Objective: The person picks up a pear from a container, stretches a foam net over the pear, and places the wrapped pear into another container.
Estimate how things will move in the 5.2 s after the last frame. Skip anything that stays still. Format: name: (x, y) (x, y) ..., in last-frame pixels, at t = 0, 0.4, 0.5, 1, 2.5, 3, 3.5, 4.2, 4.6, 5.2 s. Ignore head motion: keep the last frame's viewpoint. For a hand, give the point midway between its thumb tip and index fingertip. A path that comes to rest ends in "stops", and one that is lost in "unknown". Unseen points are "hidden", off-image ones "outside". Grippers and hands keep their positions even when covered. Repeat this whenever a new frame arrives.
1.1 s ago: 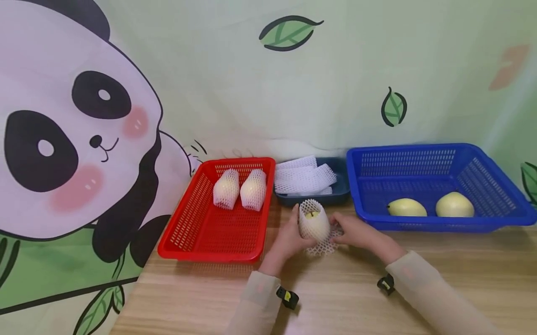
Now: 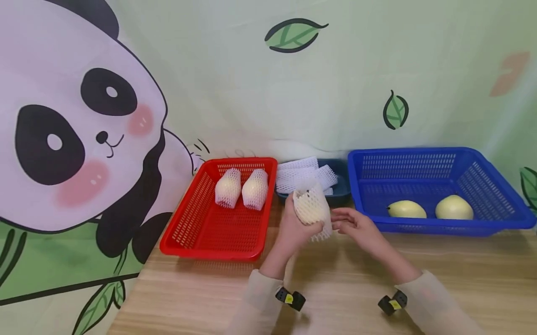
yellow pear: (309, 207) (293, 197) (282, 191) (236, 180) hidden hidden (207, 218) stops
white foam net sleeve: (311, 208) (297, 196) (287, 192) (239, 184) hidden hidden (208, 220) stops
left hand: (304, 203) (287, 192) (279, 189) (239, 179) unknown
right hand: (326, 214) (317, 221) (311, 224) (267, 237) (245, 250) (246, 251) (245, 251) (245, 251) (246, 251) (304, 240)

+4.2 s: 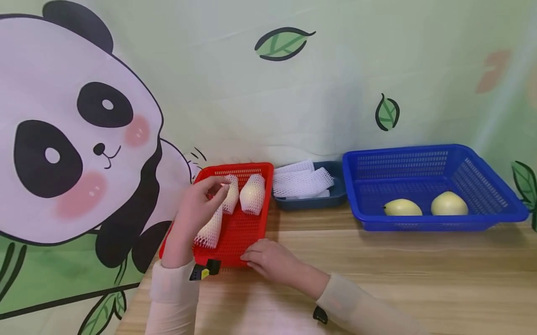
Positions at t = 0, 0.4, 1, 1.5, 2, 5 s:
left hand: (230, 185) (247, 210) (281, 217) (317, 223) (340, 223) (354, 215)
right hand: (244, 255) (245, 255) (301, 242) (349, 222) (380, 192) unknown

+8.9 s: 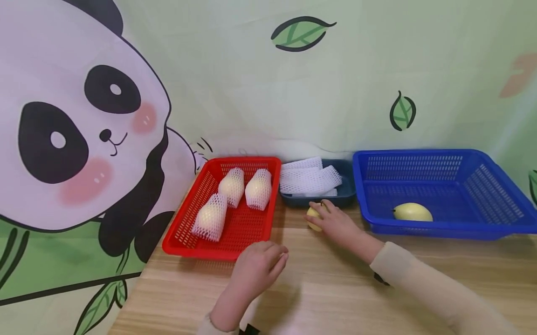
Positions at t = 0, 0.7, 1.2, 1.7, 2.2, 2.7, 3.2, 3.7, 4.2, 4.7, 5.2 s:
white foam net sleeve: (301, 181) (301, 181) (301, 181) (301, 181) (301, 181) (311, 182) (313, 181) (311, 176) (314, 163) (319, 174) (323, 183)
left hand: (282, 247) (273, 241) (284, 204) (300, 170) (303, 167) (297, 175) (298, 175) (300, 164) (298, 155) (298, 169) (304, 184)
right hand: (309, 218) (325, 234) (333, 246) (332, 254) (334, 261) (335, 267) (336, 268) (335, 266) (332, 252) (333, 227) (331, 204)

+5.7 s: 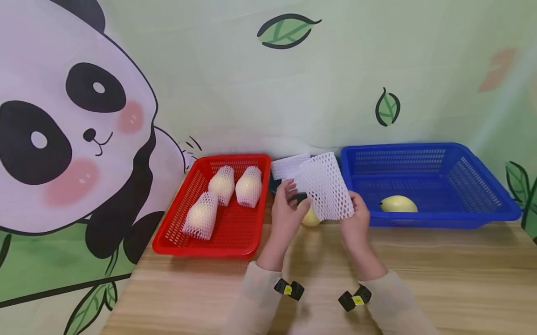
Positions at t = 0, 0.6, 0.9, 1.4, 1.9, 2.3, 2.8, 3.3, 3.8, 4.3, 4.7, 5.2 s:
white foam net sleeve: (325, 187) (323, 189) (316, 189) (316, 184) (314, 192) (315, 199) (314, 200) (312, 203) (314, 204) (312, 206) stops
left hand: (299, 189) (313, 200) (298, 193) (288, 187) (299, 201) (295, 207) (296, 208) (295, 212) (297, 214) (299, 216) (296, 212) (298, 207)
right hand: (329, 194) (318, 202) (321, 198) (331, 192) (322, 195) (325, 205) (321, 202) (317, 204) (320, 209) (315, 218) (313, 213) (312, 208)

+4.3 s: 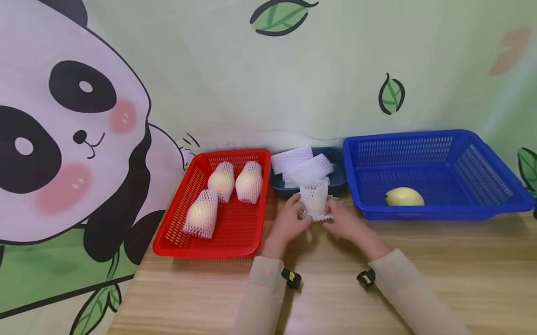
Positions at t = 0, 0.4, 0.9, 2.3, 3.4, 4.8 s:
yellow pear: (315, 206) (314, 208) (312, 205) (314, 209) (283, 183) (230, 175)
white foam net sleeve: (315, 202) (315, 207) (313, 204) (313, 207) (285, 181) (231, 176)
left hand: (301, 212) (298, 208) (300, 203) (304, 206) (277, 175) (229, 171)
right hand: (318, 214) (316, 209) (314, 204) (314, 208) (320, 222) (246, 243)

